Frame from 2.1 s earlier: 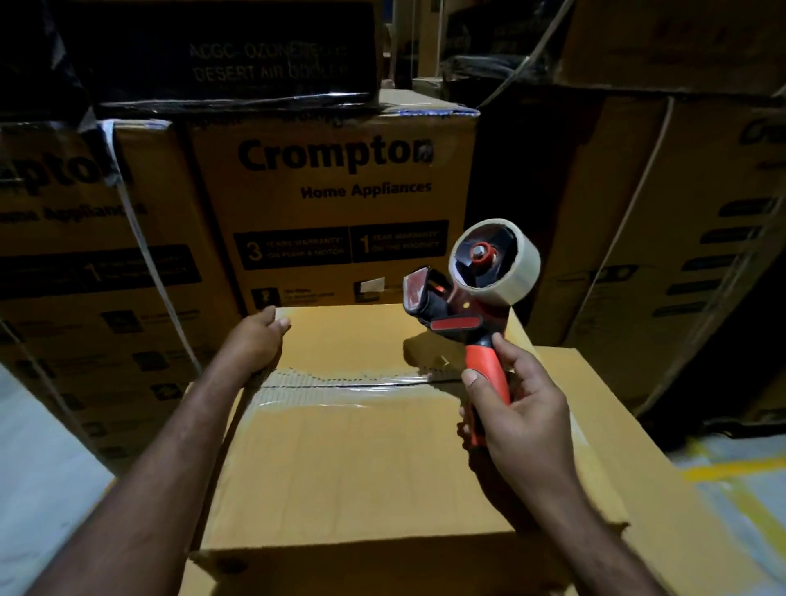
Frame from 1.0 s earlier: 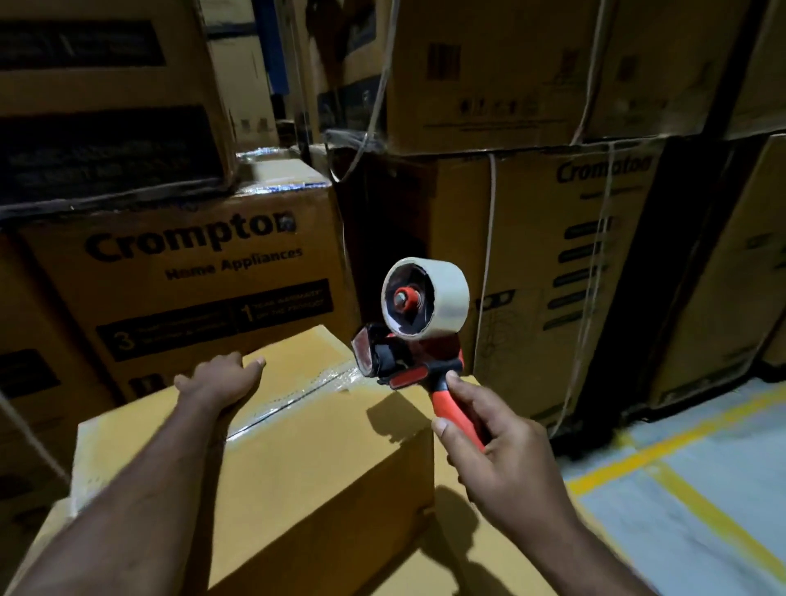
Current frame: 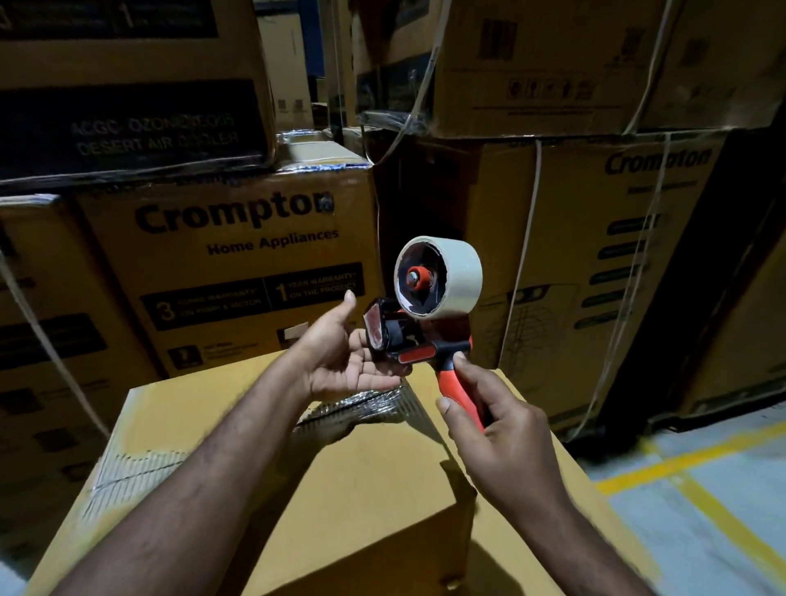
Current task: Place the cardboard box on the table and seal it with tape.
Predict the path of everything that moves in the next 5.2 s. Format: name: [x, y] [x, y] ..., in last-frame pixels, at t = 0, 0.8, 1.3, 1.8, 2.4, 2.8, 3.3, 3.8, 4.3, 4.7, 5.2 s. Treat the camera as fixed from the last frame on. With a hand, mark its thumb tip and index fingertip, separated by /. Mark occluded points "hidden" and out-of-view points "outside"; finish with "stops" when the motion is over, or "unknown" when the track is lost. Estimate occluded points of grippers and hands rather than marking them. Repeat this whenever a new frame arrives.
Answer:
red tape dispenser: [432, 322] [424, 303] [419, 302] [406, 301] [408, 327] [394, 325] [405, 326] [406, 323] [413, 323] [425, 342] [441, 374]
left hand: [356, 293]/[402, 346] [377, 331]/[384, 332] [366, 311]/[379, 320] [373, 309]/[376, 319] [368, 313]/[362, 312] [374, 319]/[371, 313] [361, 321]/[354, 316] [374, 327]/[374, 317] [379, 324]/[373, 331] [378, 325]/[371, 326] [382, 327]/[378, 328]
right hand: [444, 407]/[458, 354] [444, 387]/[454, 334] [431, 370]/[443, 327] [425, 367]/[436, 323] [416, 384]/[430, 341] [403, 388]/[410, 341] [412, 378]/[418, 340] [416, 372]/[421, 335] [424, 366]/[429, 330] [447, 392]/[442, 351] [468, 440]/[462, 386]

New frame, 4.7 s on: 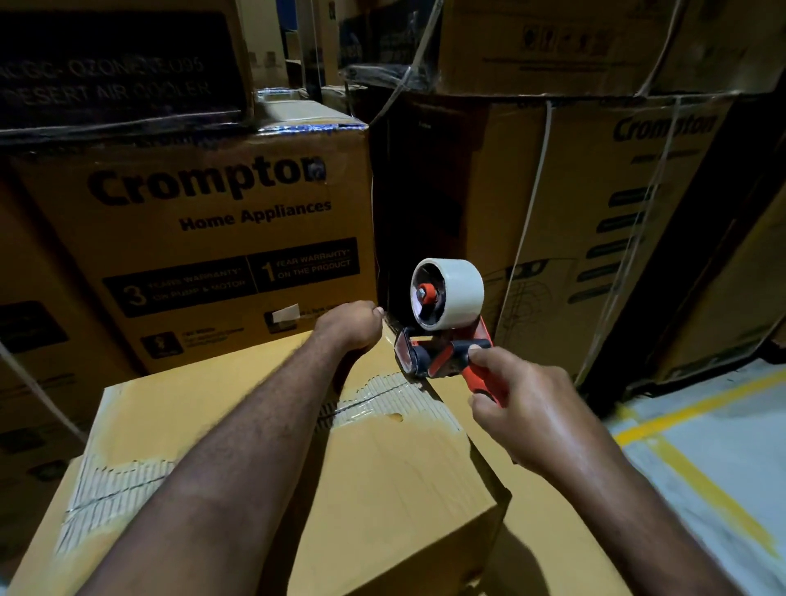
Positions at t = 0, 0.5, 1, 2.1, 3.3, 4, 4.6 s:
red tape dispenser: [447, 332] [471, 370] [481, 386] [593, 491] outside outside outside
left hand: [380, 307]/[371, 308] [384, 310]/[378, 310] [418, 369]/[432, 357] [463, 416]/[475, 401] [482, 429]/[466, 410] [514, 482]/[505, 440] [518, 507]/[514, 449]
right hand: [475, 388]/[466, 341] [508, 444]/[496, 383] [520, 461]/[502, 395] [633, 593]/[613, 488] outside outside outside

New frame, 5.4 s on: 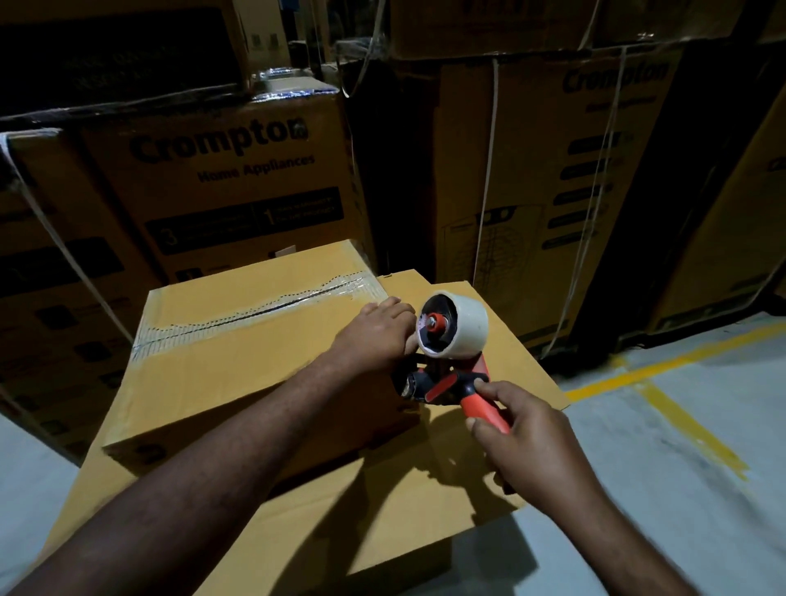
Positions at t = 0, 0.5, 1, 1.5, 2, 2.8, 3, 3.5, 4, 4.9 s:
red tape dispenser: [452, 364] [437, 347] [402, 365] [400, 358] stops
left hand: [421, 332]/[413, 316] [358, 371]/[367, 327] [355, 369]/[348, 307] [355, 367]/[337, 312] [360, 356]/[337, 335] [356, 297]/[344, 289] [346, 287]/[336, 261] [344, 255]/[330, 257] [345, 244]/[336, 249] [338, 247]/[345, 246]
right hand: [469, 420]/[473, 377] [441, 370]/[451, 352] [395, 389]/[407, 374] [350, 368]/[351, 350] [360, 349]/[357, 347] [329, 350]/[328, 336] [317, 333]/[328, 303] [317, 327]/[329, 297] [314, 330]/[327, 300] [339, 282]/[344, 293]

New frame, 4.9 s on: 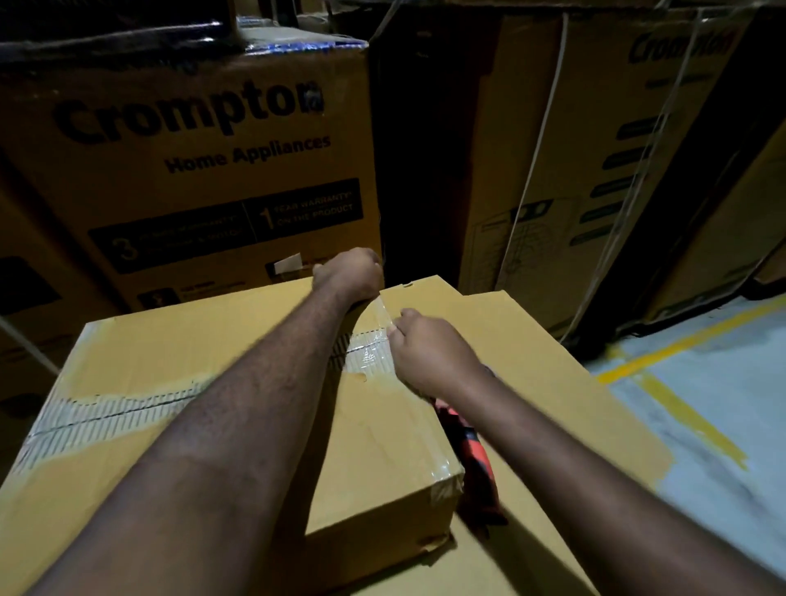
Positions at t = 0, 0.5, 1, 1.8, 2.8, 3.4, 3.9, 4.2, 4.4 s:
squarish taped cardboard box: [233, 442] [233, 442] [233, 442] [233, 442] [233, 442] [262, 496] [234, 457] [239, 460] [254, 510]
left hand: [373, 265]/[378, 262] [372, 261]/[362, 254] [141, 326]/[147, 303] [78, 329]/[77, 325] outside outside outside outside outside
right hand: [398, 328]/[400, 338] [412, 489]/[422, 391] [407, 514]/[403, 401] [278, 560]/[298, 504] [287, 570]/[297, 501] [393, 441]/[414, 376] [412, 391]/[400, 347] [404, 313]/[397, 301] [378, 310]/[375, 302]

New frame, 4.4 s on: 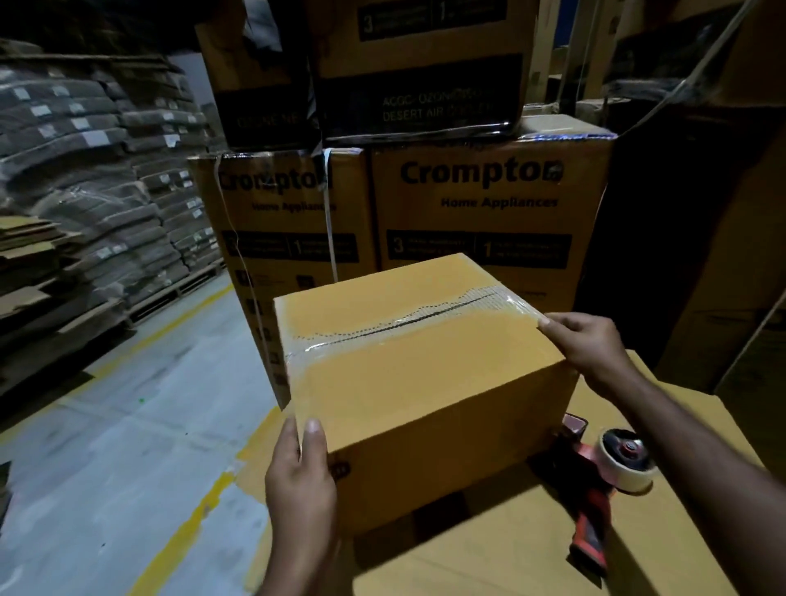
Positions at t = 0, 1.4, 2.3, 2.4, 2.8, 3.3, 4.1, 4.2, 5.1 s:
squarish taped cardboard box: [420, 387] [485, 311] outside outside outside outside outside outside outside
left hand: [309, 409]/[297, 404] [327, 239]/[356, 249] outside outside outside outside outside outside outside
right hand: [541, 320]/[542, 318] [632, 295]/[644, 240] unknown

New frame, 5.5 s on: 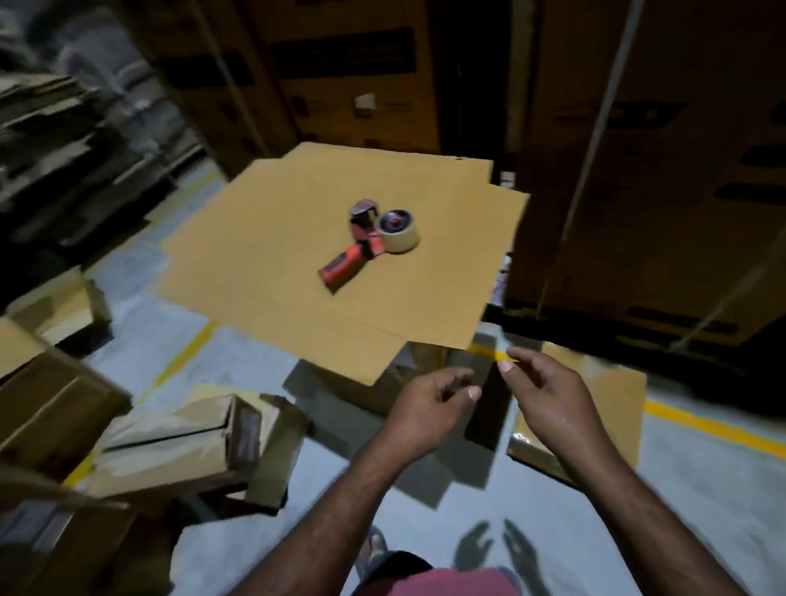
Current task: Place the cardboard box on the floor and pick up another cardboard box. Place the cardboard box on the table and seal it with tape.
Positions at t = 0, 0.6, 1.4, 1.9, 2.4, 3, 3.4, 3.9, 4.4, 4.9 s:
long cardboard box with torn seam: hidden outside outside outside outside outside [55, 154] [129, 162] [183, 184] [204, 181]
left hand: [477, 388]/[473, 372] [81, 462]/[92, 450] outside outside outside outside [54, 180]/[70, 175] [115, 184]/[115, 179] [171, 165]/[186, 137] [218, 184]/[257, 152]
right hand: [502, 361]/[503, 347] [91, 433]/[94, 433] outside outside outside outside [117, 202]/[140, 167] [157, 201]/[183, 166] [262, 204]/[260, 222] [276, 200]/[275, 219]

